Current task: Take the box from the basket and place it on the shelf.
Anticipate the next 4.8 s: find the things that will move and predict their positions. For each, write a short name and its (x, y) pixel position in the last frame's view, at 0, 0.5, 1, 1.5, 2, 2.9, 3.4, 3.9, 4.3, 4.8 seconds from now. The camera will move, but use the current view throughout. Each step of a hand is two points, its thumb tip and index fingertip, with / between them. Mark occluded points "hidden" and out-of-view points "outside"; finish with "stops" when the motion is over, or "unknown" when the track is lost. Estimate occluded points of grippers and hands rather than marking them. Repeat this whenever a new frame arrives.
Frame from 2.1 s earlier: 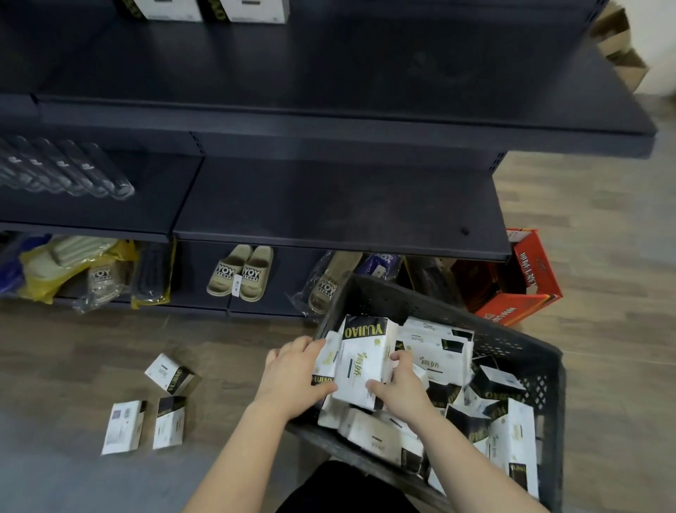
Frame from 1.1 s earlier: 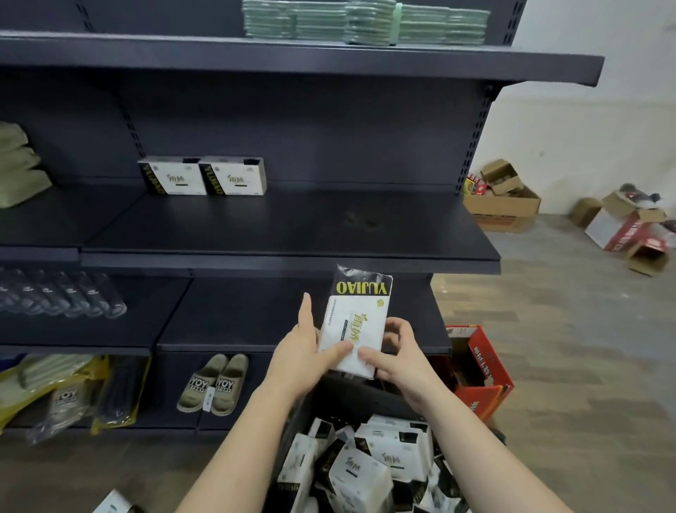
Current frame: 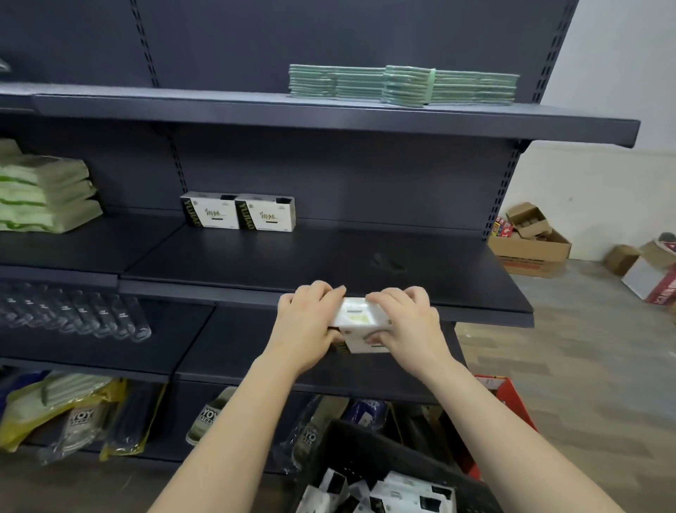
white and black tissue box: (359, 323) (322, 264) (317, 239) (316, 219) stops
white and black tissue box: (407, 500) (407, 500) (407, 500) (407, 500) (407, 500) (407, 500) (407, 500) (407, 500) (407, 500) outside
left hand: (345, 327)/(344, 281) (280, 270)/(283, 239) (278, 251)/(278, 232) (277, 246)/(278, 229) (273, 247)/(274, 231) (325, 295)/(326, 271) (386, 415)/(380, 380) (390, 480)/(383, 442) (384, 478)/(380, 444) (379, 490)/(375, 461)
right hand: (366, 335)/(366, 298) (330, 271)/(337, 242) (320, 251)/(328, 224) (317, 231)/(324, 207) (316, 227)/(323, 205) (356, 300)/(365, 282) (429, 428)/(440, 398) (444, 509)/(455, 471) outside/(445, 485) outside/(432, 498)

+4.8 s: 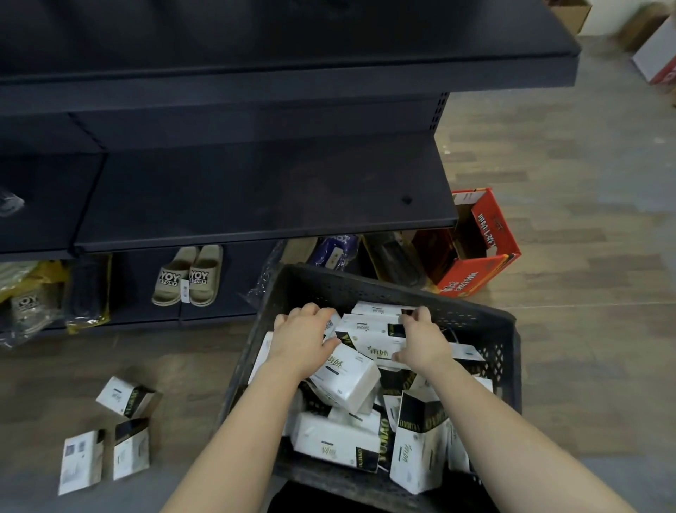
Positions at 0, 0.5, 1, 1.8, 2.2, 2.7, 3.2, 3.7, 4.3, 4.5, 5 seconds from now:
white and black tissue box: (372, 341) (372, 340) (394, 306) (412, 190) (401, 115) outside outside outside outside stops
left hand: (339, 331)/(334, 302) (340, 330)/(334, 300) (350, 306)/(344, 268) (371, 184)/(350, 134) (359, 105)/(327, 46) outside outside outside outside outside outside
right hand: (391, 356)/(402, 321) (395, 346)/(401, 312) (423, 312)/(429, 276) (447, 203)/(447, 120) (398, 135)/(414, 15) outside (305, 18)/outside outside outside outside outside

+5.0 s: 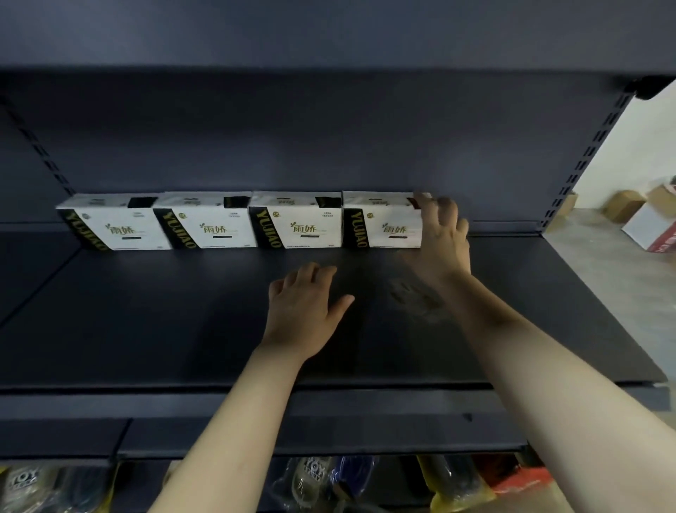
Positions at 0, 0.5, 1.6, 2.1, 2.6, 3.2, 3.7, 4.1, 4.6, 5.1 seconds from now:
white and black tissue box: outside outside outside outside outside outside outside outside (582, 429) (529, 330)
left hand: (350, 293)/(332, 263) (456, 418)/(422, 363) outside outside outside outside outside outside outside/(544, 432) (496, 414)/(459, 338)
right hand: (401, 254)/(420, 198) (487, 390)/(497, 346) outside outside outside outside outside outside/(596, 512) (633, 472)/(643, 393) (558, 346)/(562, 303)

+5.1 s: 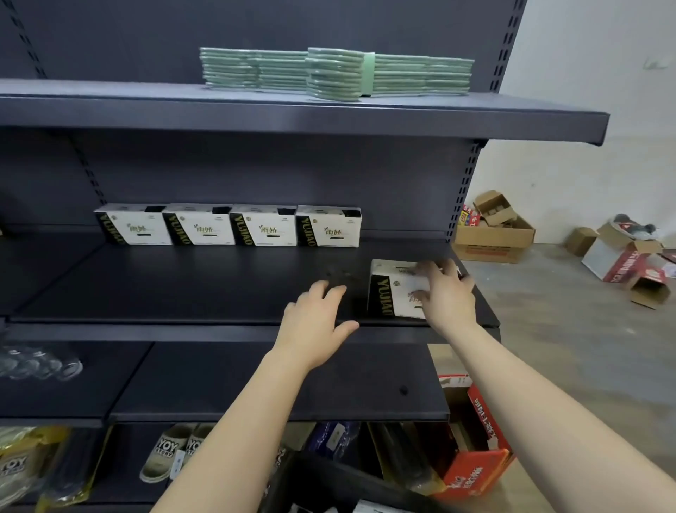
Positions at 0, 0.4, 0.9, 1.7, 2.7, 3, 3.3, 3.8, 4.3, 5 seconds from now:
white and black tissue box: (404, 289) (398, 267) (392, 240) (391, 230) stops
left hand: (356, 318)/(342, 280) (355, 291)/(344, 263) (353, 273)/(345, 253) (340, 274)/(332, 256) (367, 336)/(354, 309) (373, 427)/(358, 389) (374, 498)/(359, 457) outside outside outside
right hand: (416, 295)/(419, 268) (400, 282)/(408, 251) (392, 254)/(399, 227) (390, 243)/(395, 216) (399, 319)/(408, 298) (415, 414)/(421, 388) (422, 506)/(428, 468) outside outside outside

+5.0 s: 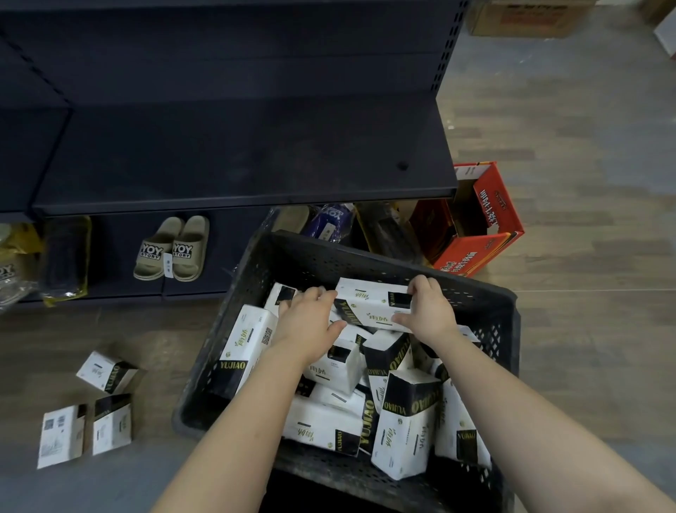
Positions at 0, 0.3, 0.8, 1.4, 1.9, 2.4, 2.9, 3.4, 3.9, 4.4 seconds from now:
white and black tissue box: (373, 305) (370, 307) (364, 306) (277, 176) outside outside outside outside outside outside
left hand: (344, 314)/(335, 283) (340, 315)/(330, 283) (324, 300)/(311, 256) (224, 180)/(192, 122) outside outside outside outside outside outside
right hand: (393, 319)/(409, 295) (393, 321)/(405, 290) (391, 307)/(400, 278) (316, 146)/(308, 102) outside outside outside outside outside outside

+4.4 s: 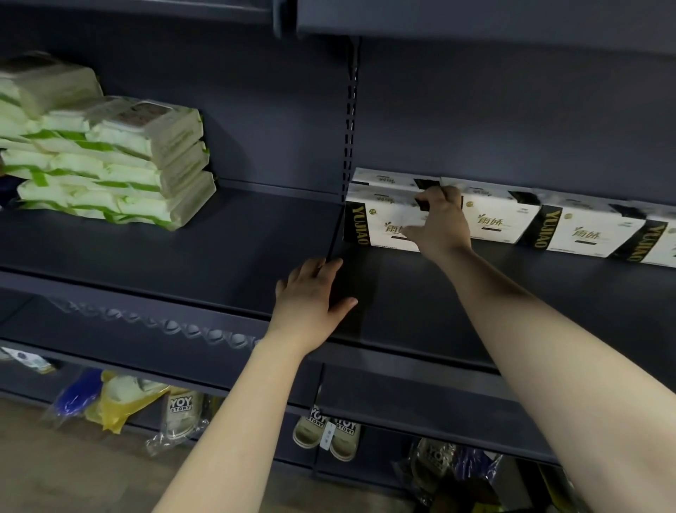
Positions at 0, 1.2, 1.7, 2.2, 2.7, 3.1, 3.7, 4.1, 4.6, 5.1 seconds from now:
left hand: (354, 294)/(338, 251) outside outside outside outside outside outside outside outside outside
right hand: (404, 232)/(420, 199) outside outside outside outside outside outside outside outside outside

